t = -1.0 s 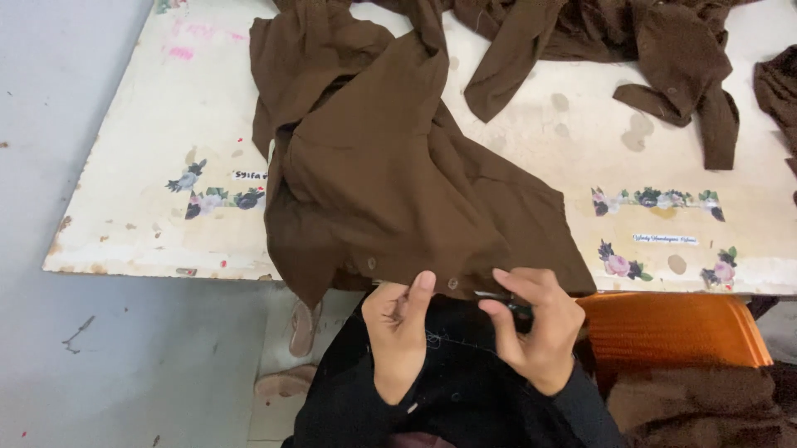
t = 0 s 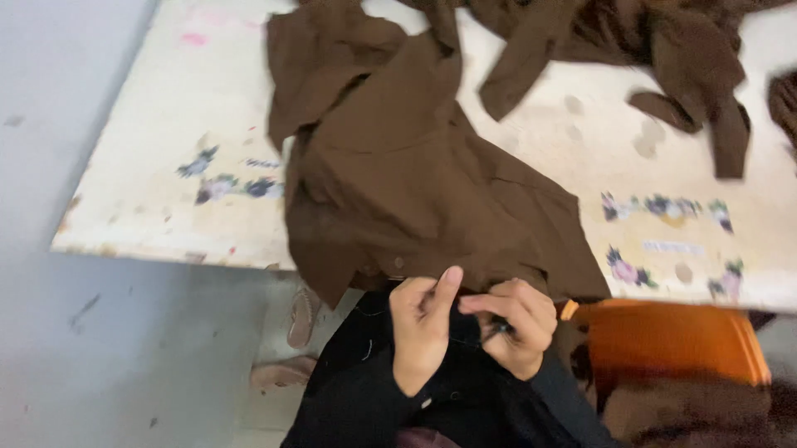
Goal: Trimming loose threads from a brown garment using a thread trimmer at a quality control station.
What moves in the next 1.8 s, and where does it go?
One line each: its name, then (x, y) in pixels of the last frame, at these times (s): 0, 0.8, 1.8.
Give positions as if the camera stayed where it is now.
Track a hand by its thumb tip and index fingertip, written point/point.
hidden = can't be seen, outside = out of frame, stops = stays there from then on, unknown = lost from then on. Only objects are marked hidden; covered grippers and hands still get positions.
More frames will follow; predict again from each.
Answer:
brown button-up garment: (417, 180) (417, 146) (474, 102)
black thread trimmer: (498, 329) (480, 192) (748, 169)
left hand: (456, 272)/(432, 316) (373, 142)/(405, 153) (305, 140)/(344, 120)
right hand: (488, 304)/(468, 297) (496, 195)/(483, 180) (731, 175)/(729, 121)

